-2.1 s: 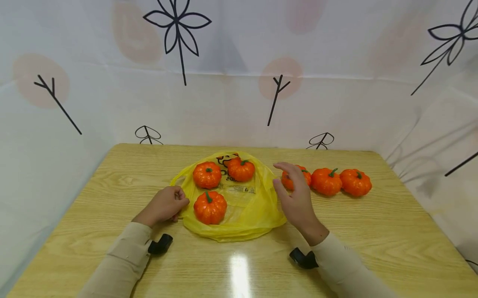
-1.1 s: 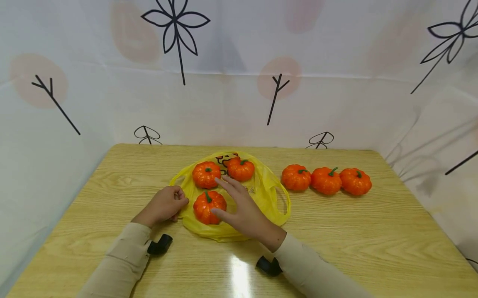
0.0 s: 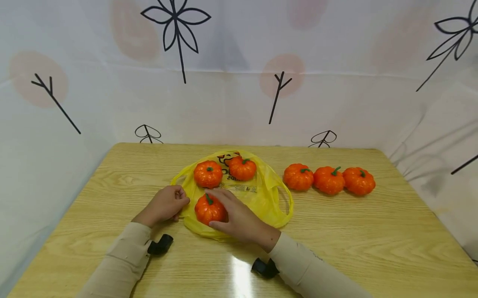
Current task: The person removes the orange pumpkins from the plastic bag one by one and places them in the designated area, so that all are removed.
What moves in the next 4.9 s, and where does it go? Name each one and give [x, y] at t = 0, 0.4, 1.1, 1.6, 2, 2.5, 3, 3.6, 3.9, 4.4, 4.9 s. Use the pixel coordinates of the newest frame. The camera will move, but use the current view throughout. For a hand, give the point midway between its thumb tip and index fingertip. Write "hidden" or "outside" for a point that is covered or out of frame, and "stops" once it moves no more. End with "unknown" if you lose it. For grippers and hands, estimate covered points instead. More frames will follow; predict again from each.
small orange pumpkin: [211, 209] [212, 209] [221, 202] [235, 199] [253, 197] [273, 192] [296, 190] [311, 192] [312, 196] stops
right hand: [213, 207] [214, 208] [227, 203] [241, 201] [261, 199] [284, 194] [307, 192] [322, 192] [323, 196] stops

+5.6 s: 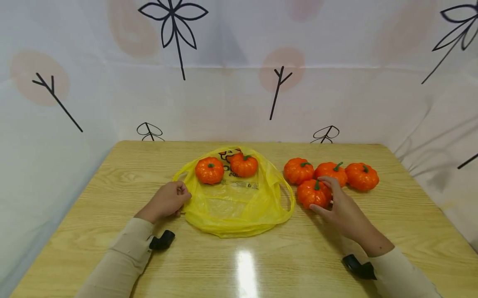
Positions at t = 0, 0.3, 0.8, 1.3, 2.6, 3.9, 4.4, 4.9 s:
right hand: [323, 193] [322, 193] [321, 185] [297, 174] [262, 176] [251, 163] [252, 162] [250, 166]

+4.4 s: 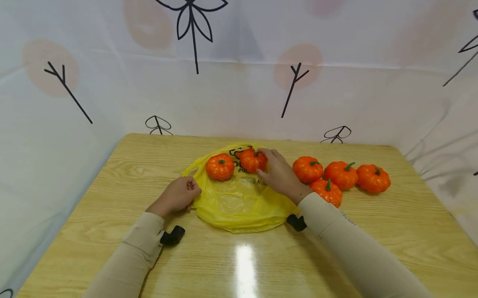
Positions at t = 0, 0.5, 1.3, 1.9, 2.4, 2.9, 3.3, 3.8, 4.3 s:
small orange pumpkin: [253, 161] [250, 165] [248, 174] [256, 185] [262, 197] [285, 193] [313, 185] [341, 178] [360, 176]
right hand: [263, 160] [261, 165] [255, 174] [263, 187] [272, 199] [293, 197] [320, 188] [350, 177] [370, 173]

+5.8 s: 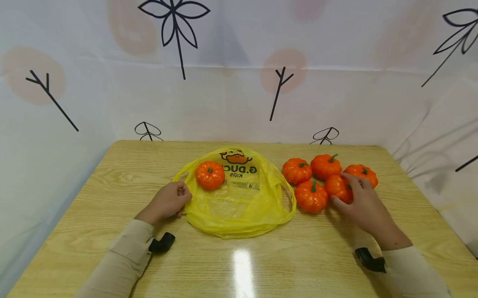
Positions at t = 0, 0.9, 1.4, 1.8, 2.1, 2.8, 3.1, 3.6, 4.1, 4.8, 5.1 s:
right hand: [344, 185] [338, 187] [338, 186] [340, 183] [340, 183] [318, 187] [307, 187] [288, 185] [272, 183] [246, 180] [237, 179]

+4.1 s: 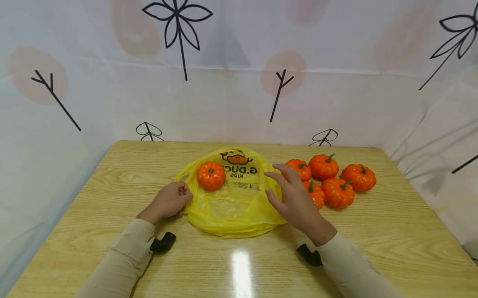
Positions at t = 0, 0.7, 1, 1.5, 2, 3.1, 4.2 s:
small orange pumpkin: [211, 175] [211, 175] [211, 175] [211, 175] [210, 175] [210, 181] [217, 193]
right hand: [272, 184] [246, 181] [238, 179] [225, 177] [213, 175] [218, 184] [222, 196]

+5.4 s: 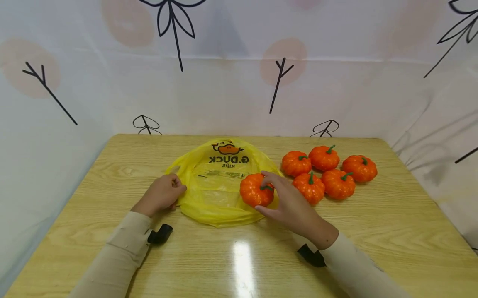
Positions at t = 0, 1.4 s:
small orange pumpkin: [257, 190] [289, 210]
right hand: [265, 198] [298, 215]

